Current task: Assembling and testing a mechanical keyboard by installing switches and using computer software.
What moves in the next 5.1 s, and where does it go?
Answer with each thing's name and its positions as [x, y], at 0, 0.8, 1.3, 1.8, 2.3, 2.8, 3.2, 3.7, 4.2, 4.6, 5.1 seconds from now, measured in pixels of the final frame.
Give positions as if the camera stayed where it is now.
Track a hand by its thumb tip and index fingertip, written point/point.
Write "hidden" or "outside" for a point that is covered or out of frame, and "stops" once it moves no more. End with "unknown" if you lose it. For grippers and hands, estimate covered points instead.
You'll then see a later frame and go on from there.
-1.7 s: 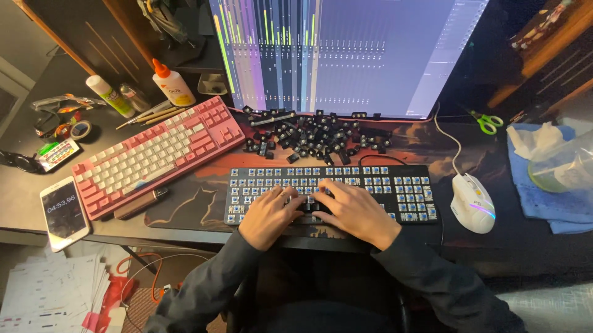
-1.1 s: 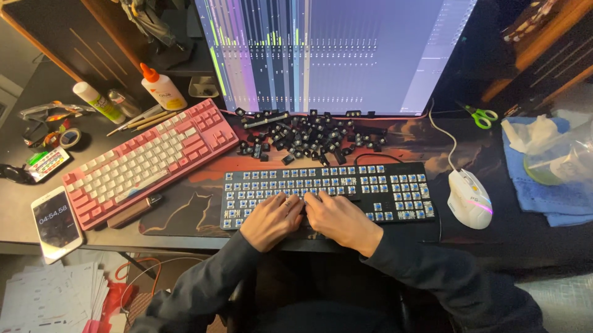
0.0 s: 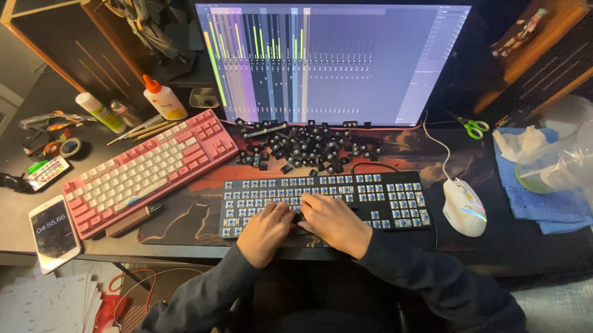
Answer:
white computer mouse: [464, 207] [464, 207] [464, 207] [464, 207] [455, 203] [444, 204] [444, 204] [452, 201] [455, 201] stops
left hand: [291, 222]/[294, 213] [287, 222]/[288, 216] [289, 222]/[288, 216] [286, 172]/[287, 147] [214, 200]/[212, 187] [144, 208]/[135, 199] [140, 209]/[125, 201] stops
right hand: [303, 223]/[306, 212] [294, 224]/[306, 212] [298, 229]/[301, 220] [349, 185]/[342, 163] [451, 210]/[451, 184] [440, 210]/[436, 188] [440, 210]/[435, 189] [446, 205]/[452, 183] stops

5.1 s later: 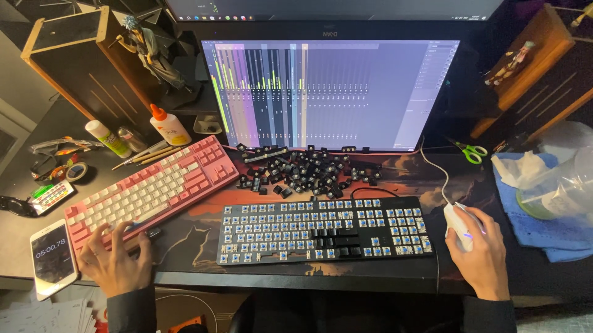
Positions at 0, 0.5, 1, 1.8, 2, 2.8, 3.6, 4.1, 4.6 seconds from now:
right hand: [454, 231]/[455, 209] [450, 231]/[448, 212] [448, 232]/[446, 213] [457, 231]/[457, 212] [457, 232]/[457, 212] [457, 229]/[457, 209] [454, 228]/[453, 210] [451, 230]/[469, 215] [454, 230]/[467, 208]

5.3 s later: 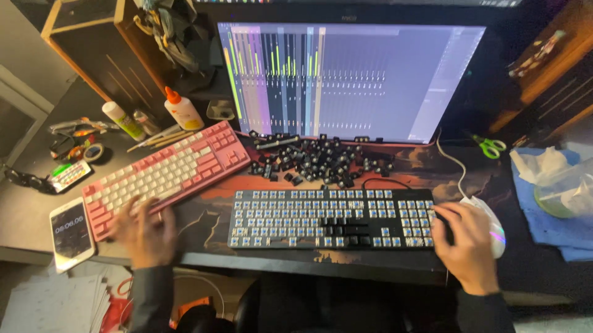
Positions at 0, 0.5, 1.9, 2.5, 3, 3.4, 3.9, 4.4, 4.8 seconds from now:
left hand: [167, 209]/[156, 200] [319, 231]/[320, 216] [321, 233]/[318, 219] [294, 189]/[308, 169] [334, 225]/[332, 215] [330, 219]/[328, 219] [329, 226]/[330, 215] [314, 195]/[317, 190] [300, 184]/[305, 157]
right hand: [438, 218]/[435, 208] [339, 231]/[342, 220] [334, 238]/[335, 230] [342, 201]/[332, 182] [335, 233]/[342, 219] [337, 238]/[345, 222] [344, 239]/[345, 230] [332, 239]/[341, 222] [338, 238]/[339, 223]

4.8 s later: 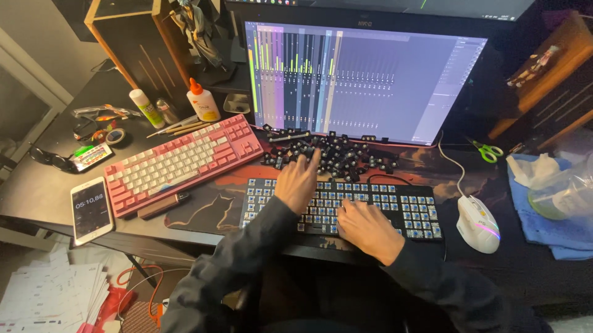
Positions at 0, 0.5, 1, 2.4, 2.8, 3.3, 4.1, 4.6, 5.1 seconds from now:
white computer mouse: [478, 224] [478, 224] [478, 224] [466, 222] [483, 219] [484, 221] [468, 218] stops
left hand: [309, 174]/[315, 150] [330, 212]/[332, 205] [349, 225]/[352, 205] [356, 232]/[359, 220] [359, 225]/[363, 208] [315, 184]/[335, 153] [353, 224]/[356, 206] [347, 219]/[354, 209] [347, 223]/[352, 219]
right hand: [343, 226]/[344, 213] [340, 221]/[347, 213] [411, 185]/[412, 167] [462, 228]/[461, 204] [477, 225]/[481, 203] [478, 227]/[482, 205] [463, 222]/[464, 203] stops

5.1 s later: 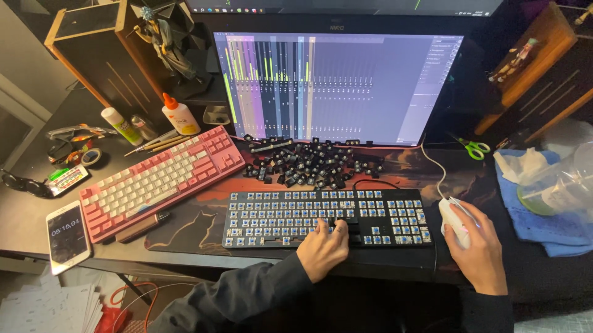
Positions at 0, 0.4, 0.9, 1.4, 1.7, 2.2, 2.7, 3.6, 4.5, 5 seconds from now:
white computer mouse: [456, 221] [469, 222] [471, 224] [456, 223] [455, 223] [455, 223] [456, 223] [454, 221] [462, 226] [462, 226]
left hand: [334, 234]/[339, 229] [333, 235]/[342, 220] [338, 233]/[339, 231] [344, 234]/[343, 227] [346, 232]/[345, 223] [336, 225]/[338, 236] [342, 226]/[341, 231] [352, 232]/[347, 224] [350, 240]/[348, 224] [347, 240]/[345, 225]
right hand: [451, 225]/[452, 206] [464, 228]/[468, 206] [466, 229]/[468, 208] [451, 228]/[450, 208] [450, 227]/[449, 207] [450, 227]/[449, 208] [450, 226]/[451, 205] [449, 226]/[450, 203] [357, 233]/[358, 222] [355, 246]/[358, 232]

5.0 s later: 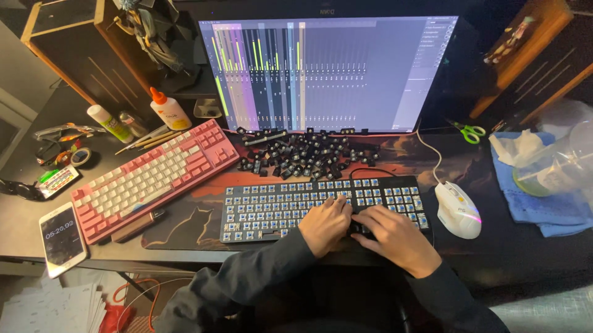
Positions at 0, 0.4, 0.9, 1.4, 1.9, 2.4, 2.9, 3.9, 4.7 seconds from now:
black keycap: hidden [356, 222] [359, 182] hidden hidden hidden hidden hidden hidden
left hand: [346, 229]/[343, 214] [346, 239]/[344, 213] [341, 222]/[340, 214] [337, 220]/[335, 215] [337, 218]/[333, 215] [336, 223]/[333, 209] [315, 174]/[324, 139] [340, 218]/[335, 204] [330, 216]/[326, 204]
right hand: [354, 235]/[356, 220] [352, 235]/[354, 219] [360, 188]/[365, 179] [353, 225]/[356, 209] [353, 224]/[356, 217] [350, 218]/[354, 212] [348, 221]/[349, 206] [351, 214]/[360, 206] [350, 183]/[340, 154]

